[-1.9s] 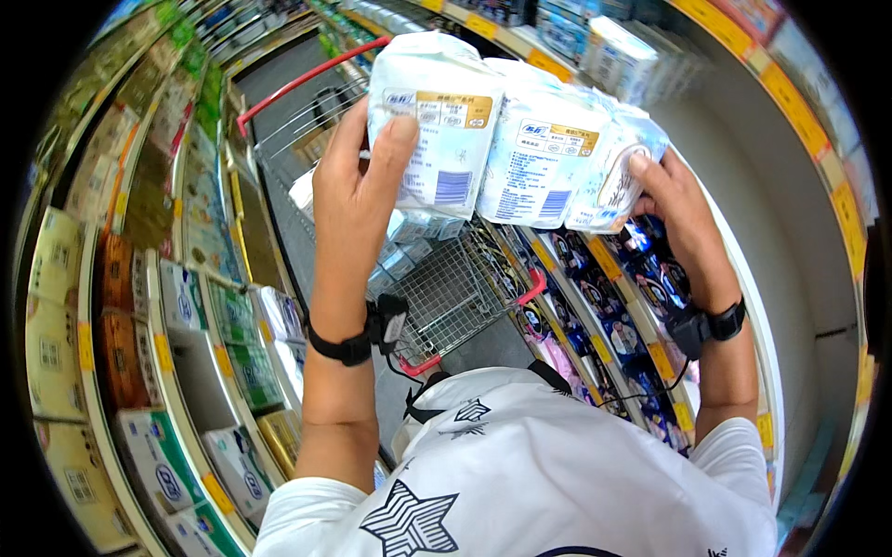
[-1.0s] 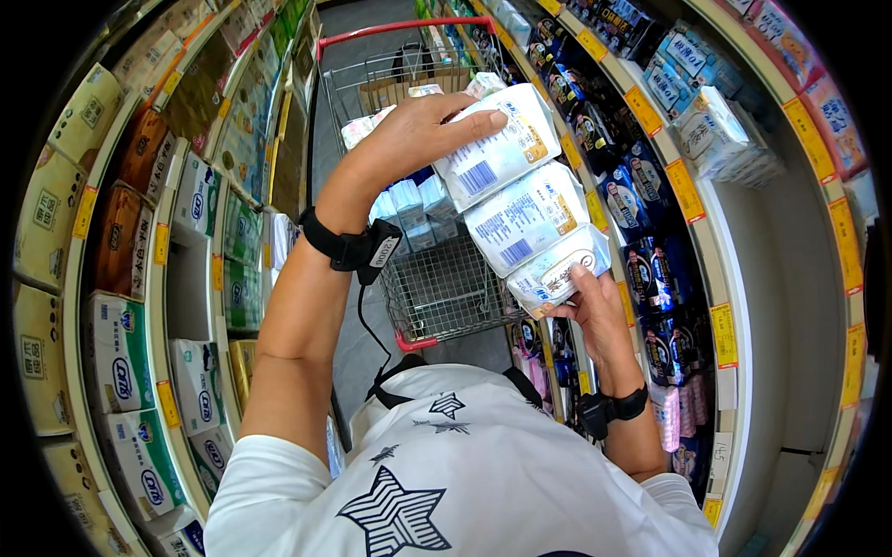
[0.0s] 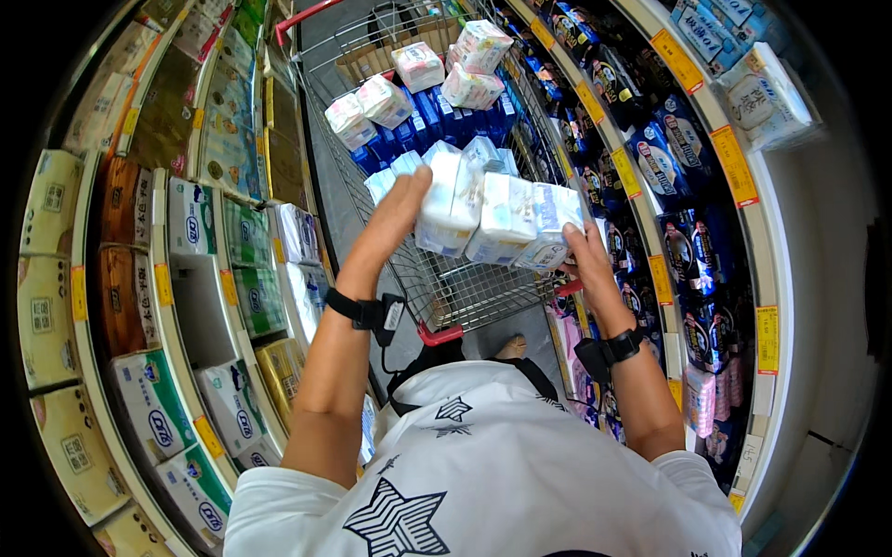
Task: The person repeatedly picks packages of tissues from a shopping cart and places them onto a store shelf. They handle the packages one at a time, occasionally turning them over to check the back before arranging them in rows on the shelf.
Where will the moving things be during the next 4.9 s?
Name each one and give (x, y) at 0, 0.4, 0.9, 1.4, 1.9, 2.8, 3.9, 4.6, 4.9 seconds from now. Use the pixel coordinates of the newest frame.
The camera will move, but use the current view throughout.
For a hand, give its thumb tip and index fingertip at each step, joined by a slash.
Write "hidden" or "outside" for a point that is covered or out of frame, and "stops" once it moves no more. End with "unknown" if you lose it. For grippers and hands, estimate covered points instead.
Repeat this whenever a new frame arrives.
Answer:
three white sanitary pad packs: (502, 219) (485, 222) (479, 216) (510, 217) stops
three white sanitary pad packs: (769, 97) (769, 97) (769, 97) (769, 97) (769, 97) (760, 95) (785, 125) (795, 153) (793, 155)
left hand: (423, 170)/(430, 189) (445, 208)/(425, 214) (443, 221)/(426, 224) (477, 208)/(465, 198) (741, 132)/(704, 76) (753, 117)/(710, 49) (780, 110)/(758, 60) (750, 64)/(723, 47) (748, 64)/(709, 40)
right hand: (570, 227)/(569, 223) (525, 223)/(542, 217) (516, 212)/(536, 196) (537, 212)/(537, 193) (835, 160)/(824, 152) (816, 111)/(808, 110) (836, 169)/(831, 156) (857, 219)/(841, 199) (855, 224)/(841, 202)

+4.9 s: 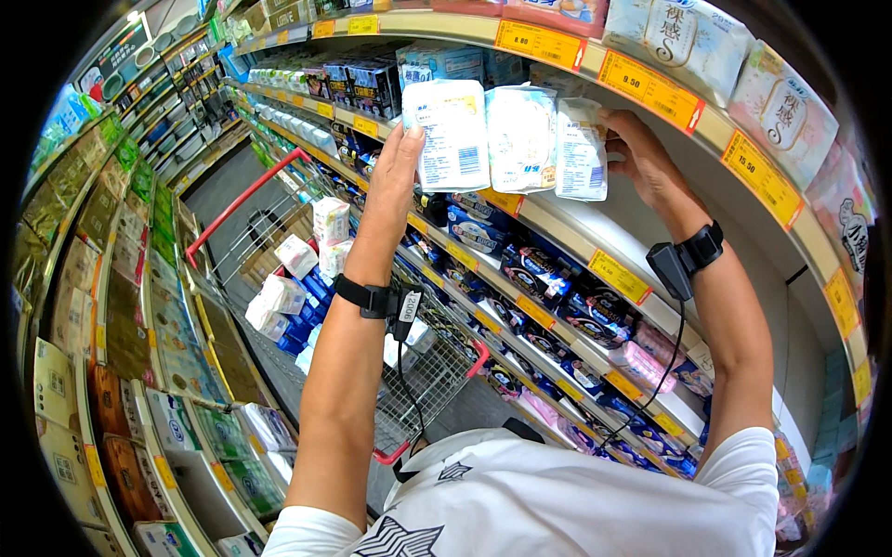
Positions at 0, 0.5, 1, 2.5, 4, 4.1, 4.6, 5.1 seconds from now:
three white sanitary pad packs: (516, 139) (472, 162) (345, 277) (373, 345) (354, 338) stops
left hand: (416, 131)/(417, 126) (364, 166)/(385, 148) (272, 302)/(287, 276) (358, 365)/(336, 362) (411, 286)/(395, 270) (424, 256)/(408, 238) (536, 118)/(513, 109) (548, 90)/(526, 97)
right hand: (603, 116)/(594, 116) (577, 123)/(573, 123) (407, 240)/(426, 212) (396, 334)/(404, 320) (558, 71)/(564, 62) (563, 76)/(569, 67) (564, 80)/(569, 72) (581, 84)/(583, 77)

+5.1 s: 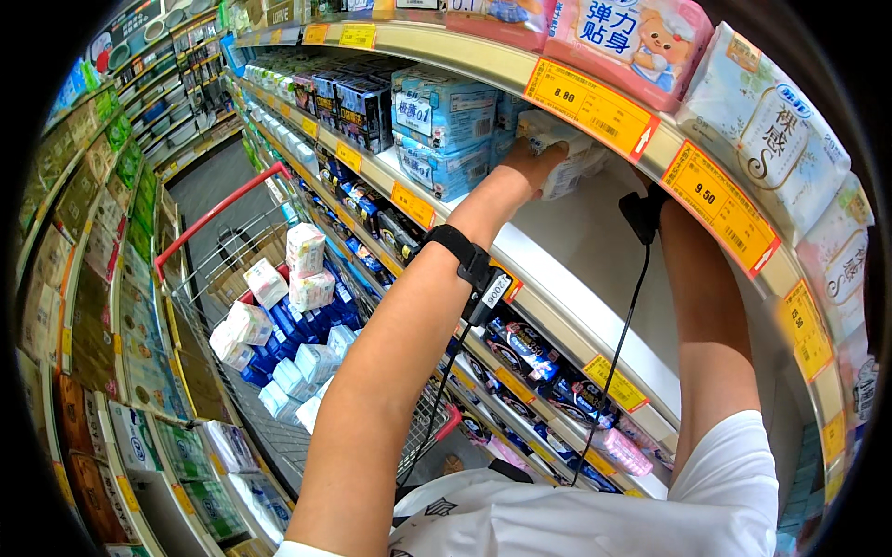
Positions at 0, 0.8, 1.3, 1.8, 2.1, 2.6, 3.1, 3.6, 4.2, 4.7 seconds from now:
two white sanitary pad packs: (563, 153) (558, 153) (587, 152) (543, 169) (504, 193) (372, 352) (308, 409) stops
left hand: (567, 144)/(537, 144) (559, 140)/(536, 158) (577, 132)/(570, 149) (501, 194)/(507, 173) (397, 254)/(441, 215) (284, 369)/(321, 351) (287, 417)/(285, 413) (298, 431)/(281, 422) (276, 443)/(255, 434) (288, 441)/(289, 448)
right hand: (601, 136)/(602, 125) (597, 139)/(599, 128) (615, 148)/(612, 144) (619, 153)/(613, 153) (616, 156)/(600, 162) (459, 327)/(458, 317) (326, 406)/(341, 394) (331, 403)/(353, 372) (372, 415)/(382, 394) (433, 434)/(443, 435)

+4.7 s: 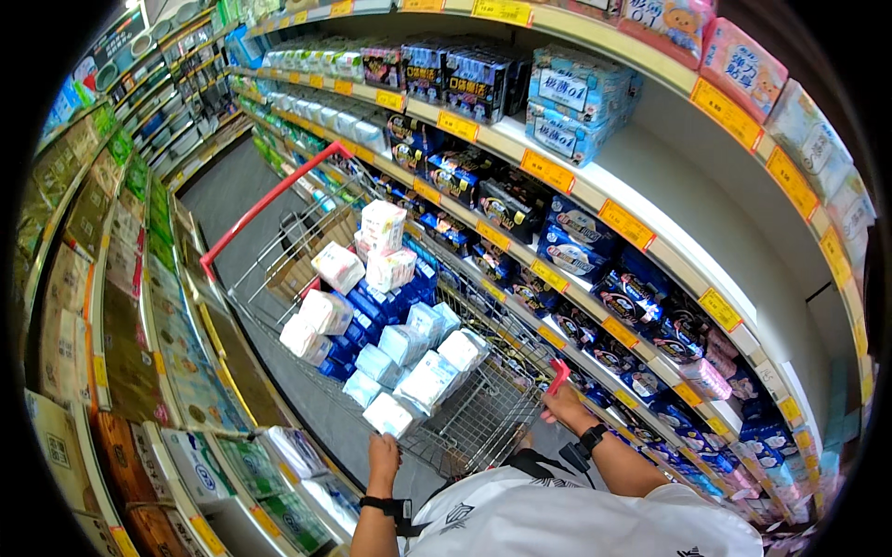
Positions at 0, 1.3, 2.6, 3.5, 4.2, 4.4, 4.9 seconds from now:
wire shopping cart with red trim: (387, 327) (358, 296) (353, 279) stops
stack of light blue pad packs: (574, 106) (574, 106) (574, 106) (568, 110) (536, 143) (488, 143) (418, 312)
left hand: (387, 433)/(387, 440) (337, 374)/(347, 386) (560, 109)/(487, 84) (553, 64)/(533, 78) (457, 76)/(495, 74) (405, 87)/(452, 75) (391, 302)/(399, 302)
right hand: (539, 395)/(545, 396) (491, 365)/(495, 368) (609, 164)/(612, 147) (608, 122)/(594, 125) (563, 137)/(574, 109) (540, 147)/(552, 112) (449, 311)/(449, 309)

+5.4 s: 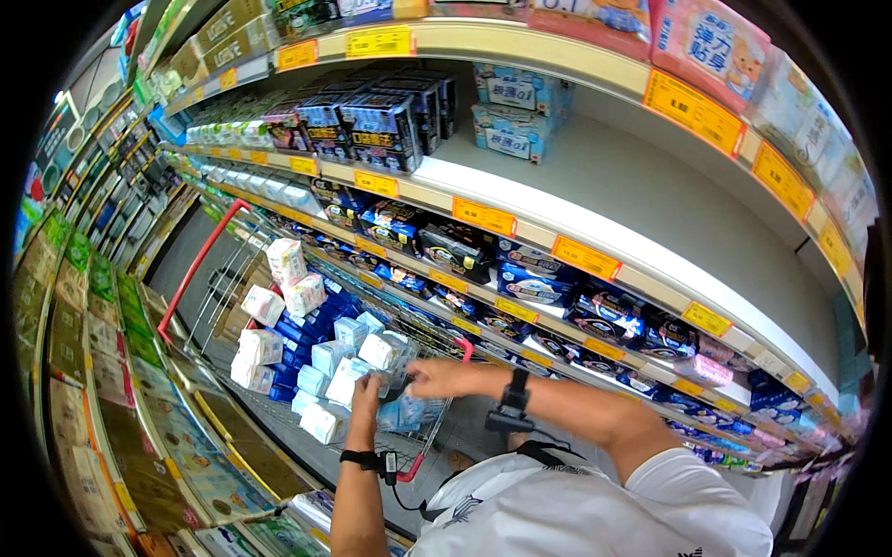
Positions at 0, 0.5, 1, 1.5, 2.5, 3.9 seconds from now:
stack of light blue pad packs: (513, 111) (513, 111) (501, 129) (499, 136) (385, 326) hidden
stack of light blue pad packs: (555, 103) hidden hidden hidden hidden (514, 129)
left hand: (377, 376)/(371, 372) (466, 99)/(440, 99) (470, 85)/(459, 84) (482, 126)/(471, 80) (336, 326)/(355, 303) (522, 60)/(495, 62)
right hand: (408, 393)/(407, 373) (566, 84)/(567, 97) (573, 95)/(558, 99) (544, 86)/(533, 96) (424, 351)/(429, 306) (591, 109)/(582, 107)

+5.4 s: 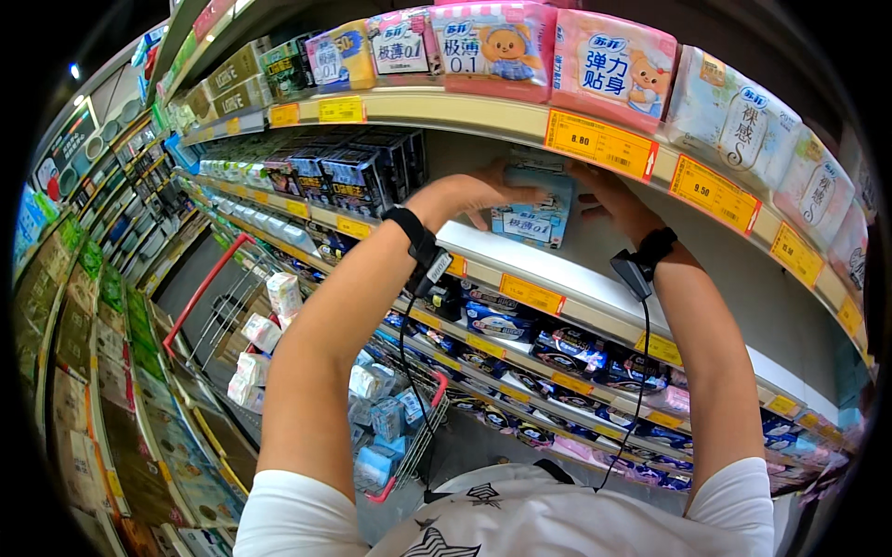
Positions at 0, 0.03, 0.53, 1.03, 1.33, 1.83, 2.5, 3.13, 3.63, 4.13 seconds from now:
stack of light blue pad packs: (534, 202) (533, 204) (531, 198) (532, 200) (535, 191) (496, 211) (373, 403) (395, 412) stops
left hand: (542, 198)/(517, 164) (542, 207)/(516, 167) (530, 212)/(495, 179) (528, 200)/(517, 179) (528, 177)/(520, 169) (456, 205)/(462, 195) (335, 408)/(344, 399) (363, 404)/(362, 397) (359, 393)/(361, 381) (355, 402)/(360, 394)
right hand: (572, 168)/(579, 160) (568, 169)/(576, 160) (560, 153)/(562, 154) (563, 158)/(563, 157) (581, 150)/(574, 150) (558, 168)/(551, 166) (396, 378)/(405, 359) (397, 234)/(402, 222) (526, 143)/(527, 132) (535, 138)/(539, 128)

